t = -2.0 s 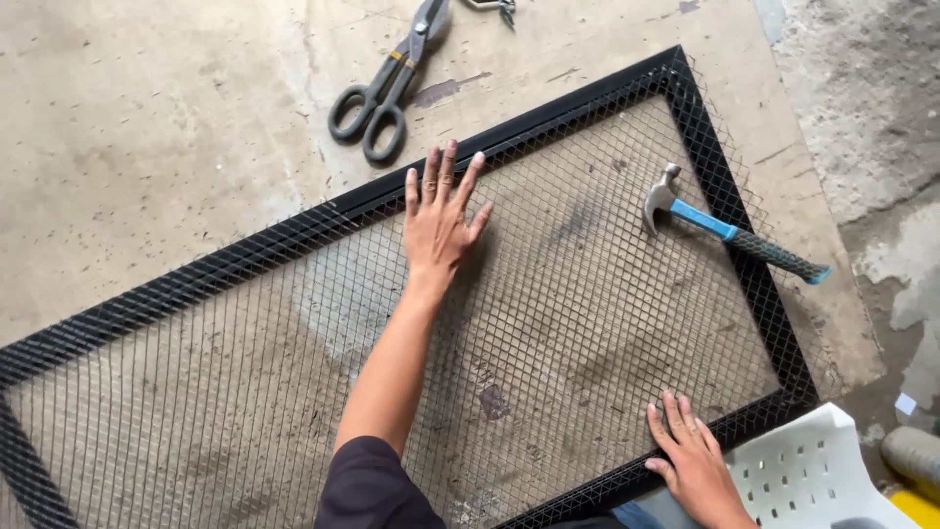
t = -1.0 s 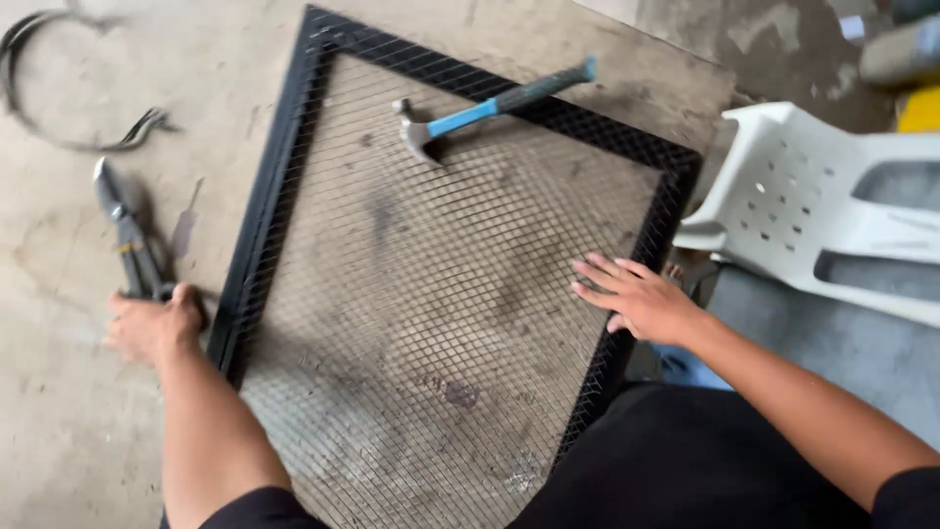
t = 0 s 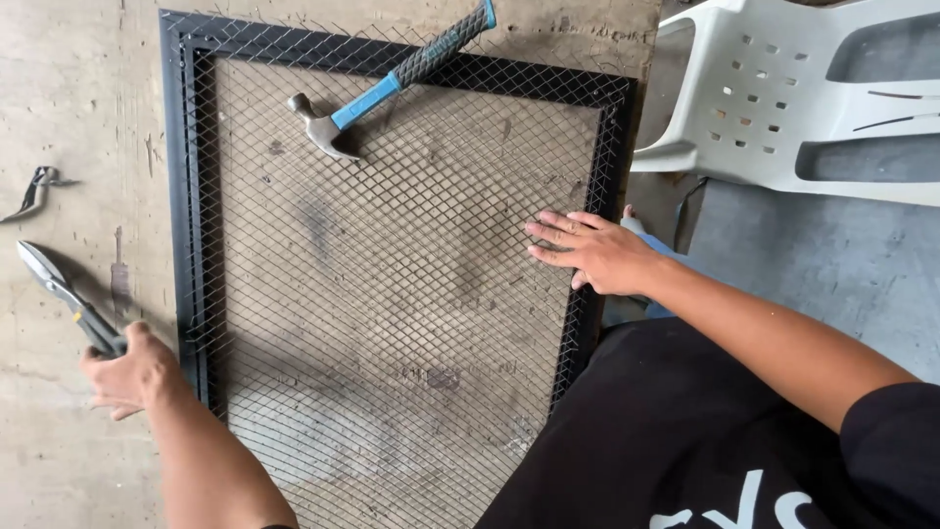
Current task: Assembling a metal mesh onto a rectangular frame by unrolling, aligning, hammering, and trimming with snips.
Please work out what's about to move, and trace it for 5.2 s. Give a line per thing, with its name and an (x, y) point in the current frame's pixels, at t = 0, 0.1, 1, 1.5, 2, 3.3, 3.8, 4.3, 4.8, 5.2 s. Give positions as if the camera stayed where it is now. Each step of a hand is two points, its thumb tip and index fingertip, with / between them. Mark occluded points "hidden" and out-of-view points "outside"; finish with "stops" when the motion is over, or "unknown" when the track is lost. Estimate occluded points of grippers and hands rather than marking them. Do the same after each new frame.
tin snips with grey handles: (79, 306) (73, 311) (197, 325) (288, 335) (524, 302) (121, 381) (125, 364) stops
left hand: (142, 333)/(99, 346) (130, 335)/(80, 354) (49, 433)/(73, 460) (357, 357)/(300, 367) (578, 361)/(526, 308) (646, 375)/(638, 376) (603, 418)/(588, 420) (595, 300)/(566, 334) (615, 187)/(563, 254) (613, 68)/(589, 149)
right hand: (576, 285)/(532, 251) (575, 285)/(532, 251) (572, 280)/(528, 246) (575, 278)/(528, 243) (566, 355)/(494, 294) (163, 314)/(110, 342) (228, 273)/(190, 287) (592, 125)/(561, 154) (559, 62)/(525, 97) (592, 63)/(555, 100)

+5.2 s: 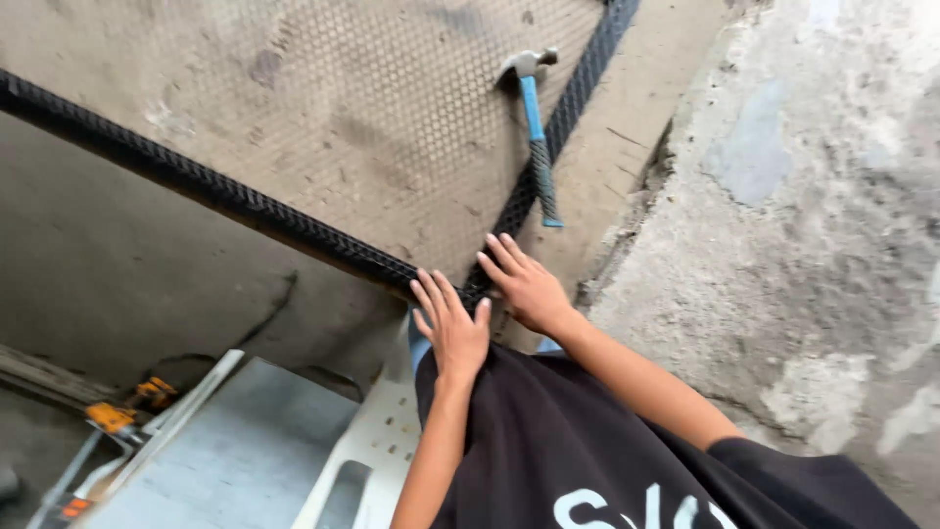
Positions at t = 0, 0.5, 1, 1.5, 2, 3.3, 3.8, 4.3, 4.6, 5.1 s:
claw hammer with blue and black handle: (536, 135) (538, 134) (573, 109) (584, 109) stops
left hand: (488, 304)/(437, 274) (494, 296)/(442, 278) (491, 296)/(445, 277) (412, 269)/(383, 274) (381, 231)/(335, 253) (455, 342)/(431, 361) unknown
right hand: (497, 294)/(481, 258) (527, 194)/(528, 140) (587, 153)/(570, 105) outside outside outside outside outside (719, 3)/outside outside

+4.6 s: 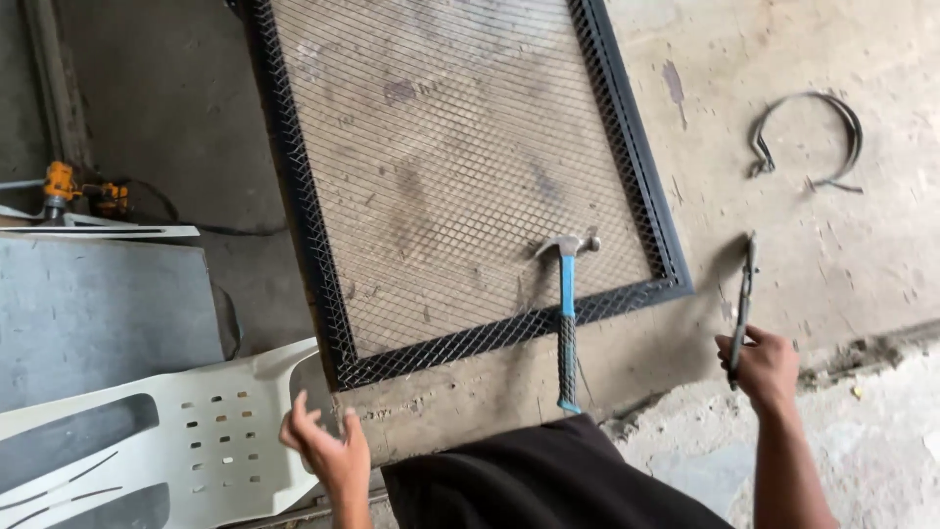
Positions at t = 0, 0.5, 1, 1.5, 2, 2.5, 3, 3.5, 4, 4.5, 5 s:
tin snips with grey handles: (743, 306) (735, 294) (735, 294) (735, 294) (735, 294) (735, 294) (733, 281) (698, 392) (604, 497) outside (449, 459)
left hand: (347, 412)/(302, 394) (364, 384)/(329, 368) (344, 367)/(316, 345) (360, 359)/(327, 335) (321, 237)/(272, 208) (346, 240)/(303, 209) (285, 438)/(299, 452) (300, 383)/(295, 374) (333, 347)/(345, 346) (347, 334)/(352, 342) (349, 349)/(341, 358)
right hand: (720, 341)/(723, 338) (682, 273)/(702, 236) (636, 275)/(657, 234) (635, 272)/(655, 230) (636, 268)/(657, 226) (636, 267)/(658, 228) (717, 290)/(748, 282) (709, 385)/(701, 381) outside outside (452, 517)/(467, 476)

